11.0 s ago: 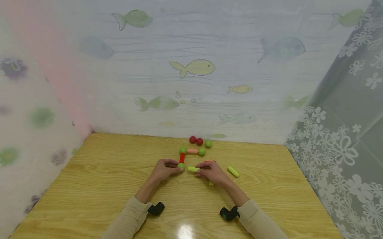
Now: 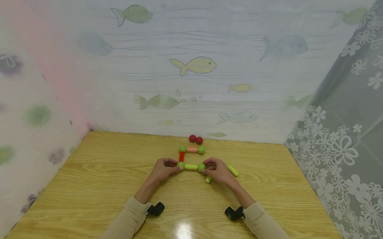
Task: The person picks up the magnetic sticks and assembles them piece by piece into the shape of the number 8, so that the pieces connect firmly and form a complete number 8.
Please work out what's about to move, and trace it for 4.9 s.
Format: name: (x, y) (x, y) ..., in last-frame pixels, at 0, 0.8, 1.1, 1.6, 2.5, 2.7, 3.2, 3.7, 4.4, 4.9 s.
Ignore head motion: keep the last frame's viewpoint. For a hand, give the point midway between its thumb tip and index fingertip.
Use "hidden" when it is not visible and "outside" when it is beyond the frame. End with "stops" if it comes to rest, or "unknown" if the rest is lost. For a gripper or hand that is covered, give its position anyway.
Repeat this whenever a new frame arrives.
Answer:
yellow-green magnetic stick: (208, 178) (208, 178) (208, 178) (208, 178) (212, 181) (212, 181) (208, 182) (212, 184) (207, 155) (204, 156)
right hand: (201, 167) (203, 169) (208, 165) (211, 173) (210, 180) (210, 180) (206, 182) (211, 185) (207, 154) (204, 154)

